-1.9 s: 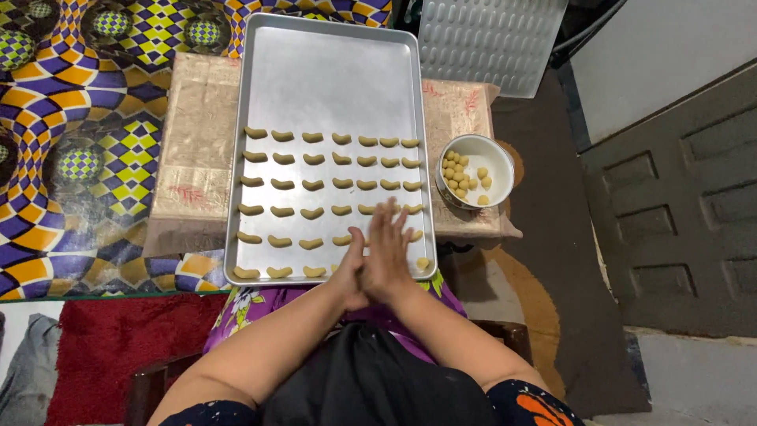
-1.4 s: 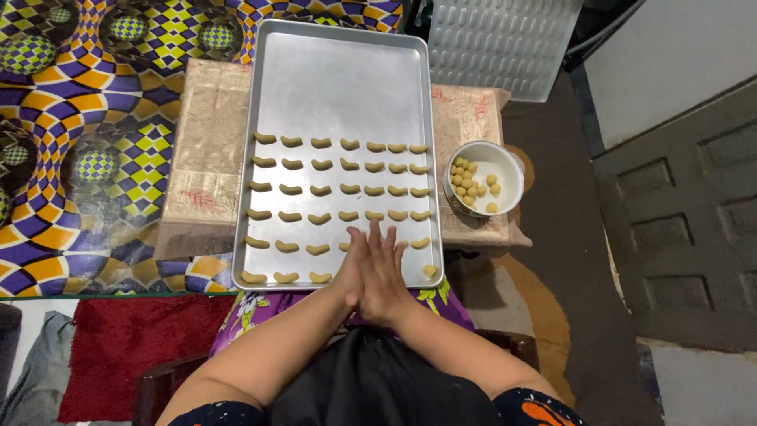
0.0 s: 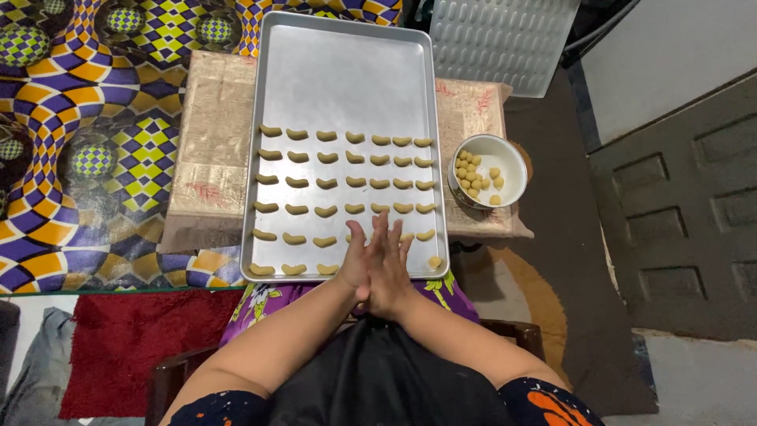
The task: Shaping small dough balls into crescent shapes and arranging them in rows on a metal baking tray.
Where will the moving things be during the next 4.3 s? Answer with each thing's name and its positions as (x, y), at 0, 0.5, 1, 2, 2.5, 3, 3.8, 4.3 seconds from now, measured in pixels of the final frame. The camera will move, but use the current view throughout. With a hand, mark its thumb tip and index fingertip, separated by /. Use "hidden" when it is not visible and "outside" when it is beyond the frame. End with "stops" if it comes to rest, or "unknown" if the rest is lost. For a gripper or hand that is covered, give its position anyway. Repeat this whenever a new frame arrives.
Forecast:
small dough piece: hidden (375, 256) (375, 252) (403, 259) (399, 261) (401, 259) (401, 259) hidden
left hand: (341, 220)/(405, 212) (333, 214)/(400, 221) (334, 213)/(382, 216) (292, 201)/(301, 198) (285, 213)/(292, 211) (286, 216)/(292, 214) (338, 197)/(385, 208) (333, 211)/(397, 223)
right hand: (354, 274)/(386, 217) (373, 252)/(396, 196) (373, 260)/(375, 248) (409, 263)/(406, 255) (406, 271)/(403, 258) (425, 266)/(425, 257) (335, 262)/(346, 214) (368, 249)/(382, 198)

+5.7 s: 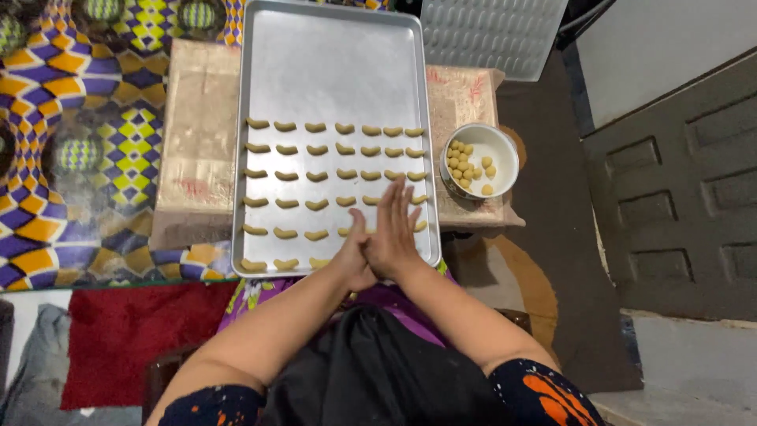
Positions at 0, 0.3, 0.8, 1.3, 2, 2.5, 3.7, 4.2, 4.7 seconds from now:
small dough piece: hidden hidden hidden hidden hidden hidden hidden (382, 241) (365, 275)
left hand: (354, 214)/(393, 211) (331, 194)/(397, 208) (343, 205)/(387, 214) (331, 202)/(388, 213) (333, 202)/(373, 204) (337, 204)/(382, 205) (340, 208)/(397, 224) (321, 188)/(386, 188) (340, 190)/(360, 195)
right hand: (359, 248)/(388, 192) (364, 241)/(385, 192) (348, 247)/(377, 190) (344, 284)/(365, 214) (339, 287)/(363, 215) (363, 230)/(398, 185) (367, 258)/(384, 198) (364, 243)/(373, 219) (365, 254)/(365, 250)

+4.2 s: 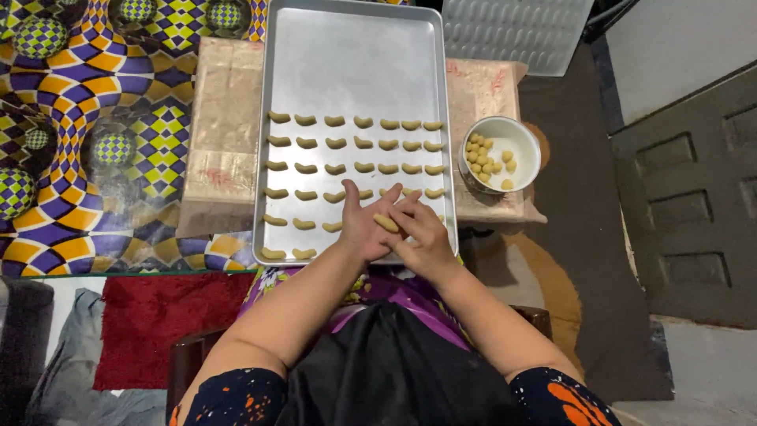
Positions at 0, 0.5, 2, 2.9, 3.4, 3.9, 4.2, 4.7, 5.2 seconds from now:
large metal baking tray: (355, 128) (355, 128) (355, 128) (355, 126) (331, 137) (300, 129) (299, 136) (283, 137) (268, 146)
small dough piece: (386, 222) (377, 244) (436, 244) (268, 19) stops
left hand: (335, 183)/(400, 184) (353, 185)/(374, 191) (351, 196)/(361, 198) (342, 224)/(361, 237) (330, 216)/(356, 224) (350, 221)/(364, 229) (357, 214)/(363, 225) (269, 224)/(273, 227) (313, 240)/(278, 234)
right hand: (377, 237)/(386, 213) (377, 248)/(378, 244) (439, 249)/(440, 242) (450, 216)/(458, 210) (387, 249)/(385, 243) (397, 187)/(394, 183) (407, 148)/(399, 137) (362, 209)/(361, 201) (376, 162)/(379, 143)

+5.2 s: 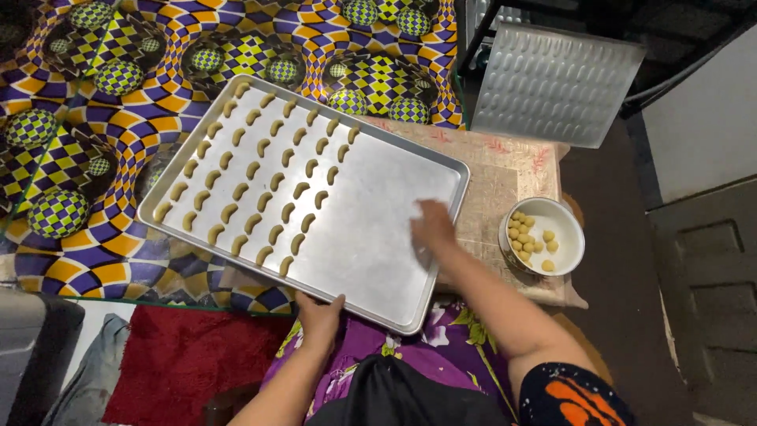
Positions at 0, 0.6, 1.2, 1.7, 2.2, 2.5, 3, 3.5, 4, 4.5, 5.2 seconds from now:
large metal baking tray: (311, 204) (316, 203) (374, 189) (394, 202) (404, 212) (382, 212) (384, 200) stops
handful of dough balls: hidden hidden hidden hidden (530, 248) (530, 248) (511, 226) (510, 232) (523, 234) (383, 276) (386, 272)
handful of dough balls: hidden hidden hidden hidden hidden hidden hidden hidden hidden (508, 254) (503, 236)
left hand: (343, 299)/(309, 288) (327, 306)/(299, 287) (293, 238)/(286, 220) (313, 262)/(295, 248) (301, 293)/(293, 274) (319, 277)/(312, 259) (335, 271)/(328, 256) stops
right hand: (413, 224)/(417, 205) (440, 172)/(446, 172) (478, 259)/(485, 265) (494, 291)/(498, 297) (488, 306)/(500, 310) (507, 250)/(516, 248) (493, 240)/(511, 220) (492, 244)/(508, 227) (508, 237)/(518, 225) (389, 277)/(391, 249) (491, 244)/(503, 228)

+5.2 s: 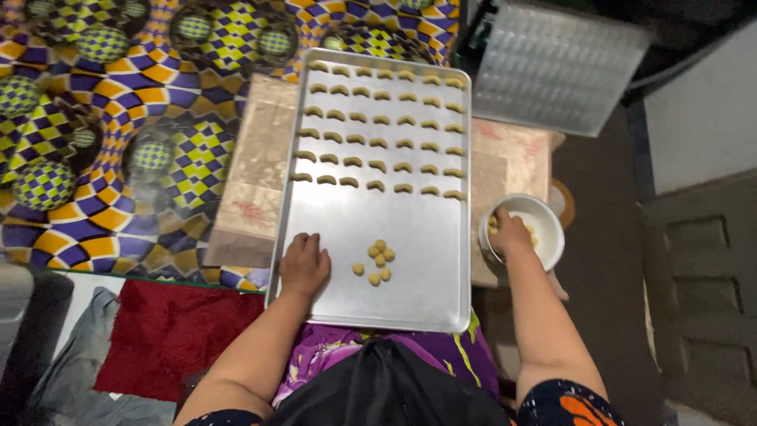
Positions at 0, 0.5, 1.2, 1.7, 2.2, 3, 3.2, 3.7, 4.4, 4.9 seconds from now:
handful of dough balls: (494, 224) (523, 232) (394, 276) stops
handful of dough balls: hidden hidden (495, 239) (489, 224) (495, 218) (398, 271) (404, 288) stops
handful of dough balls: hidden hidden hidden hidden hidden (526, 238) (526, 238) (505, 237) (494, 240) (501, 236)
right hand: (483, 231)/(495, 216) (524, 220)/(525, 213) (439, 244)/(445, 227) (480, 235)/(486, 228) (486, 227)/(494, 208) (409, 279)/(410, 253) (461, 242)/(466, 230) (497, 238)/(513, 230) (489, 246)/(492, 232) (490, 241)/(495, 230)

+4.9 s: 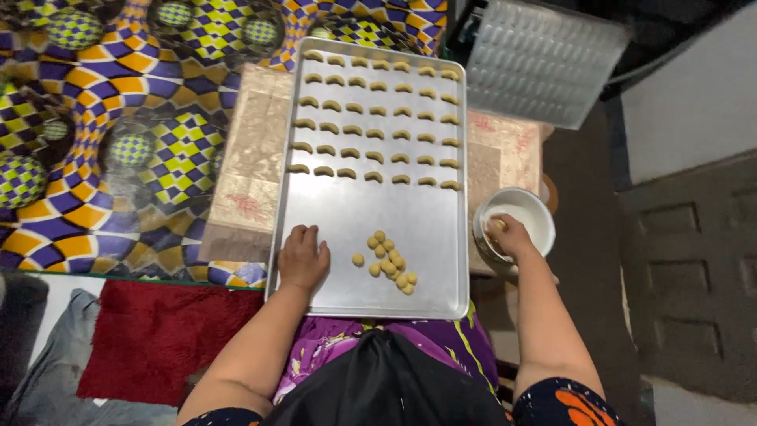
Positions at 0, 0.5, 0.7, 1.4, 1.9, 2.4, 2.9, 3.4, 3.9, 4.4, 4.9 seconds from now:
handful of dough balls: (498, 225) (489, 229) (490, 226) (418, 272) (418, 289) stops
small dough ball: hidden hidden hidden hidden (412, 269) (412, 269) (419, 271) (445, 206) (447, 207) stops
right hand: (486, 231)/(490, 221) (482, 233)/(479, 221) (487, 227)/(487, 216) (421, 275)/(417, 265) (429, 206)/(434, 203) (425, 264)/(428, 248) (418, 277)/(421, 268) (445, 207)/(447, 207) (429, 209)/(424, 203) (451, 210)/(448, 212) (409, 242)/(412, 230)

